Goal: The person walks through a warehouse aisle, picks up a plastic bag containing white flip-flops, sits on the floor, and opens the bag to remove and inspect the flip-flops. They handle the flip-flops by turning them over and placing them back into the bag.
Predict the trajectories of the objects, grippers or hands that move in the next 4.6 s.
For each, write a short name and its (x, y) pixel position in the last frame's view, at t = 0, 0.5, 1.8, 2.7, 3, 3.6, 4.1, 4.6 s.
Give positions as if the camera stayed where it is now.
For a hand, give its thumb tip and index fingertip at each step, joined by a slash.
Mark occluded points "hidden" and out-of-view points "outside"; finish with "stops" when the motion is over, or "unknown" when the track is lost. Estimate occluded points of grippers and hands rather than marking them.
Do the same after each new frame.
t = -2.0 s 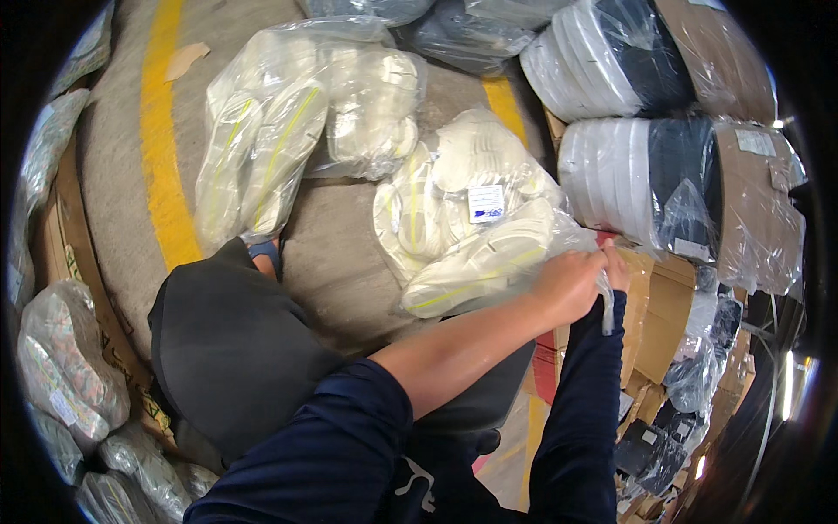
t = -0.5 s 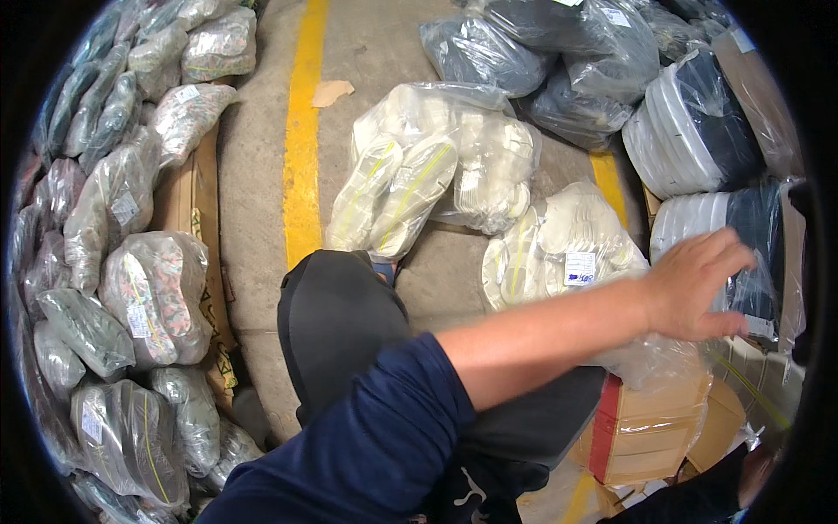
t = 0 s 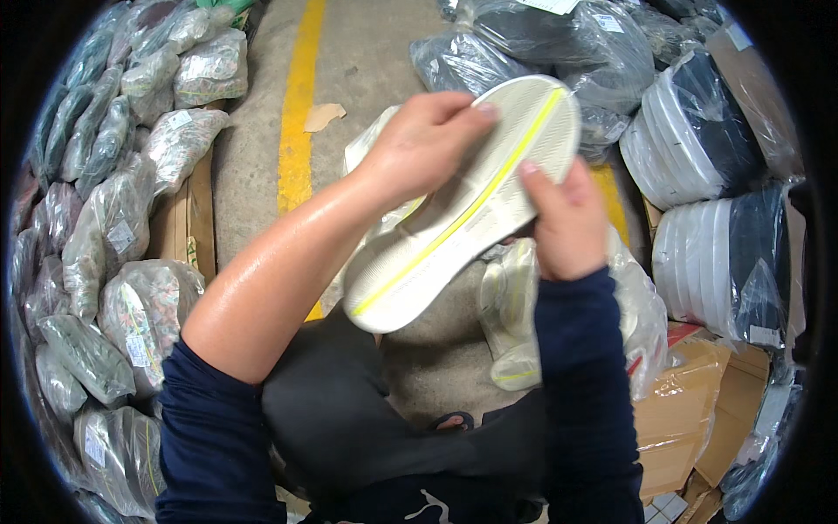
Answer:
white sole with neon stripe: (465, 207) (465, 273) (454, 308) stops
clear bag with stacks of white soles: (373, 157) (396, 213) (381, 223) (395, 227) stops
left hand: (487, 117)/(483, 128) (383, 222)/(378, 221) (328, 288)/(332, 289) (361, 309)/(358, 300) (371, 310)/(368, 306) (362, 311)/(359, 309) stops
right hand: (528, 168)/(523, 149) (482, 262)/(483, 244) (362, 299)/(366, 292) (372, 304)/(374, 301) (379, 308)/(381, 305) (374, 313)/(374, 309) (371, 318)/(370, 312) (374, 330)/(374, 322)

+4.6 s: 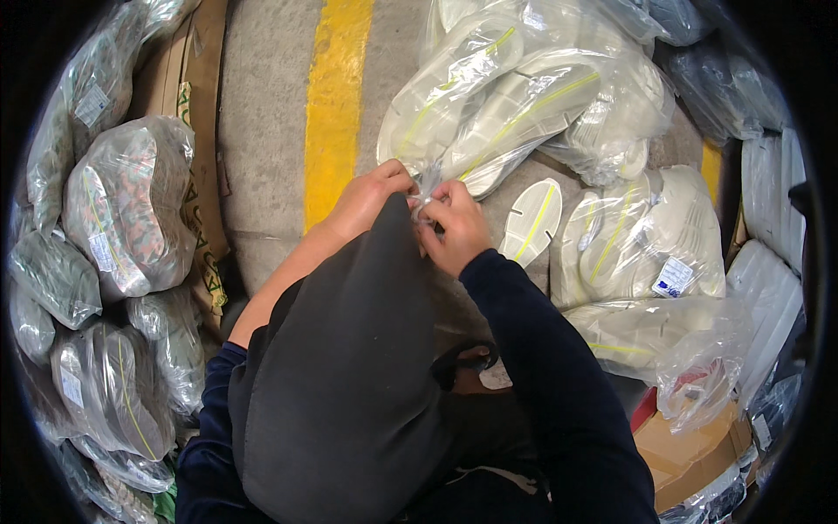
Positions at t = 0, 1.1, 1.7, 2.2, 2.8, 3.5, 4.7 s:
clear bag with stacks of white soles: (487, 105) (451, 108) (471, 105) (476, 114) (483, 114) (477, 118) (530, 108)
left hand: (411, 197)/(411, 189) (316, 127)/(321, 138) (430, 168)/(431, 164) (439, 190)/(438, 180) (422, 175)/(427, 151) (376, 201)/(372, 176) unknown
right hand: (426, 231)/(429, 221) (496, 193)/(503, 200) (477, 174)/(477, 180) (493, 198)/(497, 192) (468, 215)/(477, 195) (537, 222)/(561, 195) unknown

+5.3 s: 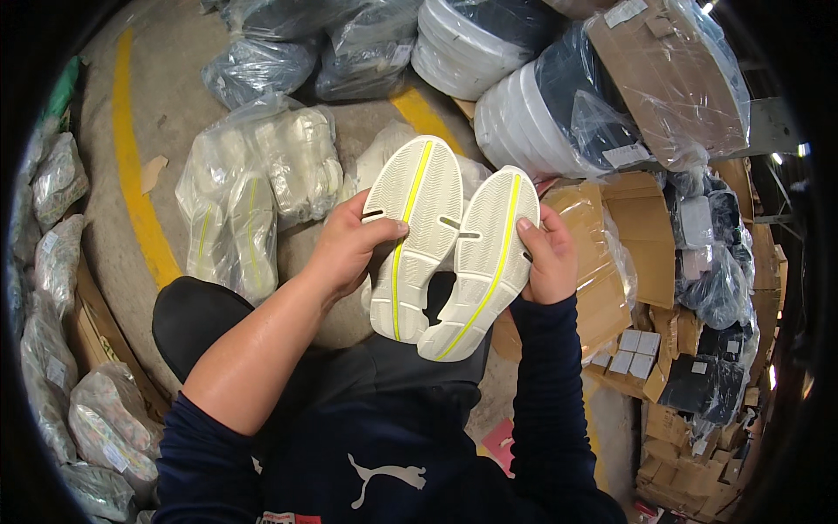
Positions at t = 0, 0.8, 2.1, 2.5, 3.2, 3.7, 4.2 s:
white sole with neon stripe: (484, 265) (485, 286) (425, 283) (431, 279) (430, 277) (403, 275) (343, 169)
white sole with neon stripe: (410, 236) (422, 264) (409, 272) (414, 271) (414, 272) (392, 267) (321, 160)
left hand: (403, 227)/(408, 196) (422, 251)/(422, 234) (393, 199)/(421, 223) (393, 191)/(428, 215) (392, 191)/(423, 210) (384, 200)/(393, 224) (285, 141)/(316, 146)
right hand: (523, 222)/(517, 206) (509, 284)/(506, 263) (432, 230)/(409, 239) (444, 228)/(415, 233) (443, 227)/(413, 229) (409, 228)/(412, 221) (370, 257)/(370, 221)

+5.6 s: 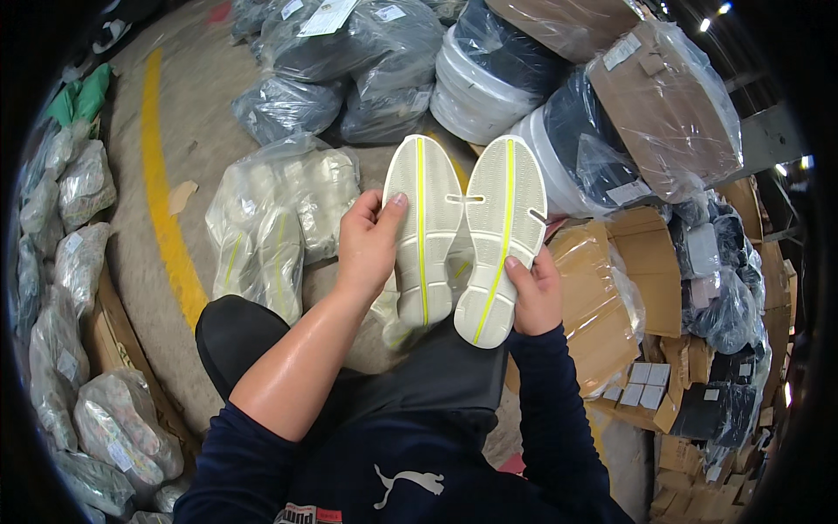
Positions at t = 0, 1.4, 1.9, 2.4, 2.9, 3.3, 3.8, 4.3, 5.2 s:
white sole with neon stripe: (501, 240) (469, 252) (449, 269) (436, 275) (405, 245) (416, 247) (480, 248) (513, 362) (510, 312)
white sole with neon stripe: (423, 229) (442, 255) (442, 271) (436, 279) (406, 248) (413, 250) (432, 257) (214, 238) (220, 219)
small clear bag of white soles: (399, 314) (399, 314) (399, 314) (399, 314) (399, 314) (399, 314) (399, 314) (399, 314) (444, 283)
left hand: (401, 194)/(407, 198) (438, 215)/(439, 210) (444, 228)/(449, 220) (421, 212)/(448, 232) (360, 193)/(398, 205) (376, 196)/(414, 209) (442, 212)/(416, 179) (266, 224)/(258, 180) (456, 209)/(455, 216)
right hand: (510, 257)/(510, 234) (476, 267)/(476, 234) (448, 286)/(463, 227) (444, 281)/(443, 239) (423, 275)/(412, 254) (426, 272)/(427, 242) (503, 266)/(507, 216) (535, 357)/(527, 326) (512, 292)/(503, 273)

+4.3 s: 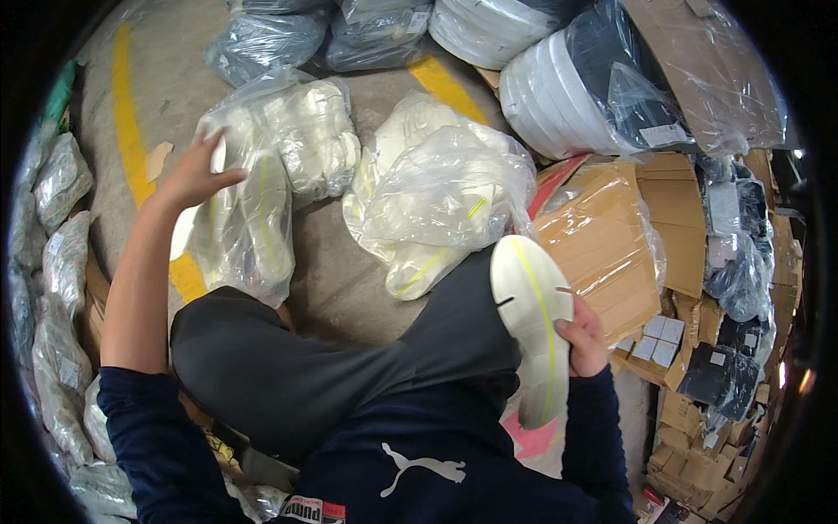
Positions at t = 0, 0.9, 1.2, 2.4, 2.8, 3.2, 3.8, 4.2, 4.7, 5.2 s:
white sole with neon stripe: (537, 327) (535, 270) (629, 173) (505, 189) (513, 215) (481, 214) hidden hidden hidden hidden
white sole with neon stripe: (191, 203) (196, 178) stops
small clear bag of white soles: (443, 216) (458, 238) (450, 232) (440, 244) (443, 247) (454, 230) (458, 217) (441, 227) (560, 287) (632, 302)
large labeled bag of white soles: (412, 151) (412, 151) (412, 151) (412, 151) (412, 151) (412, 151) (412, 151) (412, 151) (456, 184) (436, 193)
left hand: (239, 180)/(227, 131) (474, 143)/(470, 152) (467, 131)/(473, 156) (489, 145)/(491, 163) (510, 174)/(504, 187) (473, 154)/(465, 164) (458, 187)/(462, 158) (484, 318)/(487, 309) (422, 175)/(426, 169) (459, 306)/(454, 305)
right hand: (561, 324)/(552, 284) (539, 247)/(528, 222) (663, 206)/(669, 175) (501, 226)/(502, 217) (491, 242)/(487, 215) (476, 250)/(480, 235) (466, 251)/(474, 231) (433, 220)/(447, 199) (622, 312)/(621, 296) (703, 321)/(741, 306)

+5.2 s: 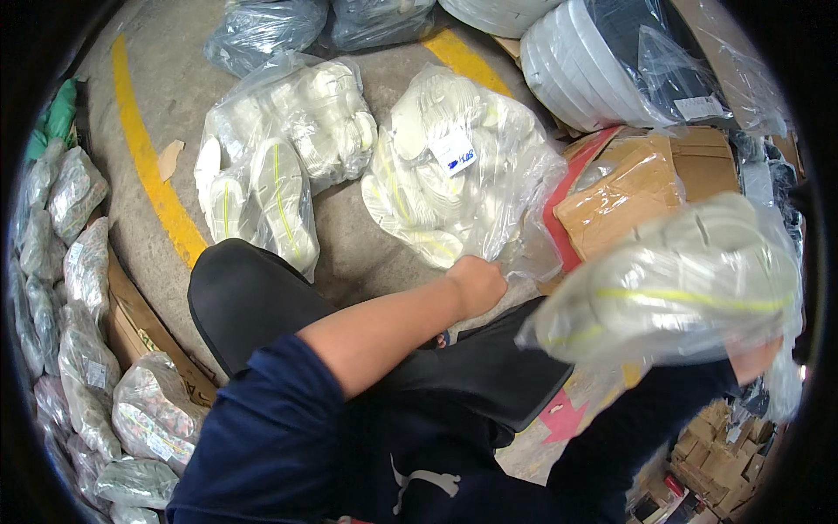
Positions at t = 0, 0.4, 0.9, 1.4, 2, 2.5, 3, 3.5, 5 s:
small clear bag of white soles: (668, 288) (588, 209) (533, 261) (534, 258) (517, 201) (505, 209) (499, 195) (494, 188) (507, 198)
large labeled bag of white soles: (458, 170) (444, 162) (451, 158) (457, 162) (443, 151) (449, 160) (447, 161) (444, 159) (452, 165)
left hand: (487, 291)/(482, 290) (477, 291)/(478, 286) (473, 223)/(468, 208) (488, 233)/(483, 230) (497, 229)/(494, 217) (439, 219)/(437, 210) (451, 270)/(444, 267) (496, 295)/(489, 296) (293, 238)/(287, 230)
right hand: (739, 316)/(777, 305) (616, 259)/(639, 247) (561, 301)/(572, 288) (546, 285)/(552, 271) (529, 167)/(536, 149) (542, 147)/(550, 134) (529, 144)/(540, 129) (491, 210)/(504, 175) (565, 217)/(554, 229)

